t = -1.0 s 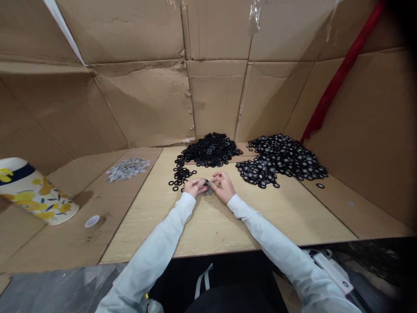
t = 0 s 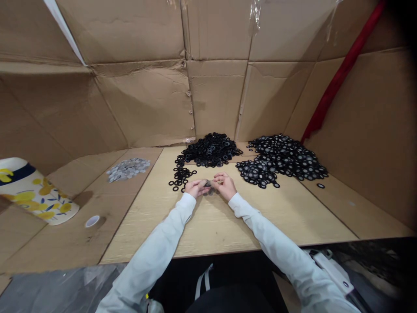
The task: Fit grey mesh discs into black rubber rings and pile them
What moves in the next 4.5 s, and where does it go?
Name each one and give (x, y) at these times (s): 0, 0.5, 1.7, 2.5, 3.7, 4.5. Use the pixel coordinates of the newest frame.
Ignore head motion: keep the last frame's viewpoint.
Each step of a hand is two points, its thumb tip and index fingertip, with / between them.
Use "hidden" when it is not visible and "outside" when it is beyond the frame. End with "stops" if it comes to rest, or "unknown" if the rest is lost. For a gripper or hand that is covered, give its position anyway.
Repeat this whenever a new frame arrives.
left hand: (208, 181)/(207, 182) (207, 181)/(207, 182) (209, 177)/(210, 175) (211, 181)/(213, 175) (212, 184)/(213, 176) (192, 180)/(210, 177)
right hand: (210, 182)/(212, 183) (211, 183)/(212, 184) (218, 178)/(218, 179) stops

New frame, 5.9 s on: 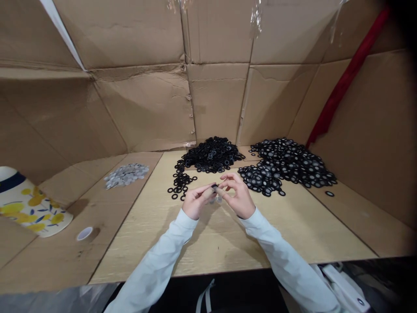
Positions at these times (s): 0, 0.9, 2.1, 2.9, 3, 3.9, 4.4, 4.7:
black rubber ring: (215, 186) (216, 190) (216, 191) stops
grey mesh disc: (215, 187) (216, 190) (216, 192) stops
left hand: (214, 193)/(215, 185) (215, 193)/(215, 191) (217, 196)/(215, 189) (216, 197)/(212, 192) (216, 196)/(212, 192) (214, 198)/(216, 194) stops
right hand: (218, 190)/(218, 190) (217, 192)/(216, 190) (216, 193)/(217, 194) (215, 190)/(217, 192) (215, 190)/(217, 192) (215, 195)/(215, 196) (219, 198)/(217, 200) (216, 200)/(215, 197)

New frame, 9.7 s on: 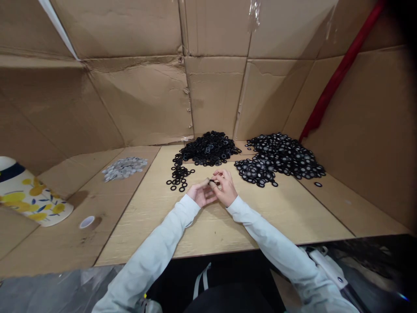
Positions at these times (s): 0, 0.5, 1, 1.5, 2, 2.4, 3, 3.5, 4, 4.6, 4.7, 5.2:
black rubber ring: (213, 182) (258, 167) hidden hidden hidden hidden hidden hidden hidden hidden hidden hidden
grey mesh disc: (213, 183) (258, 167) hidden hidden hidden hidden hidden hidden hidden hidden hidden hidden
black rubber ring: hidden hidden hidden (189, 178) (192, 178) (197, 178) (195, 177) (195, 183) (202, 190) stops
grey mesh disc: hidden hidden hidden hidden hidden (211, 192) (217, 201) stops
left hand: (209, 180)/(213, 182) (187, 179)/(187, 178) (187, 186)/(189, 187) (189, 181)/(192, 180) (196, 178)/(194, 178) (199, 178)/(197, 178) (199, 176)/(196, 177) (197, 183)/(195, 183) (209, 196)/(208, 190) (207, 190)/(207, 188) (206, 188)/(206, 186) (204, 185)/(204, 181)
right hand: (213, 183)/(211, 182) (252, 170)/(254, 167) (235, 173)/(234, 171) (208, 187)/(208, 186) (211, 184)/(207, 181) (207, 195)/(204, 184) (214, 191)/(211, 184) (212, 184)/(209, 180) (214, 187)/(208, 183) (213, 199)/(211, 194) (210, 200)/(209, 197) (211, 193)/(208, 190)

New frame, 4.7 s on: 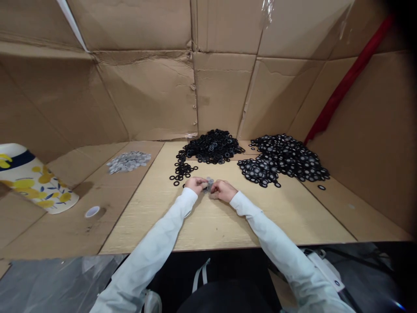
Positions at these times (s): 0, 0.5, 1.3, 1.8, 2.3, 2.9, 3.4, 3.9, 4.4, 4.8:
black rubber ring: (205, 185) (204, 185) (206, 176) (203, 174) (207, 173) stops
grey mesh disc: (210, 192) (211, 186) (208, 177) (205, 174) (207, 174) stops
left hand: (209, 185)/(209, 183) (207, 182)/(207, 178) (209, 180)/(206, 173) (204, 176)/(203, 171) (206, 177)/(207, 172) (206, 176)/(208, 175) (205, 175)/(208, 175) (209, 179)/(211, 176) stops
right hand: (212, 197)/(211, 194) (213, 190)/(211, 187) (211, 177)/(210, 177) (206, 174)/(207, 175) (207, 176)/(208, 175) (208, 178)/(209, 177) (211, 178)/(208, 176) (210, 180)/(209, 179) stops

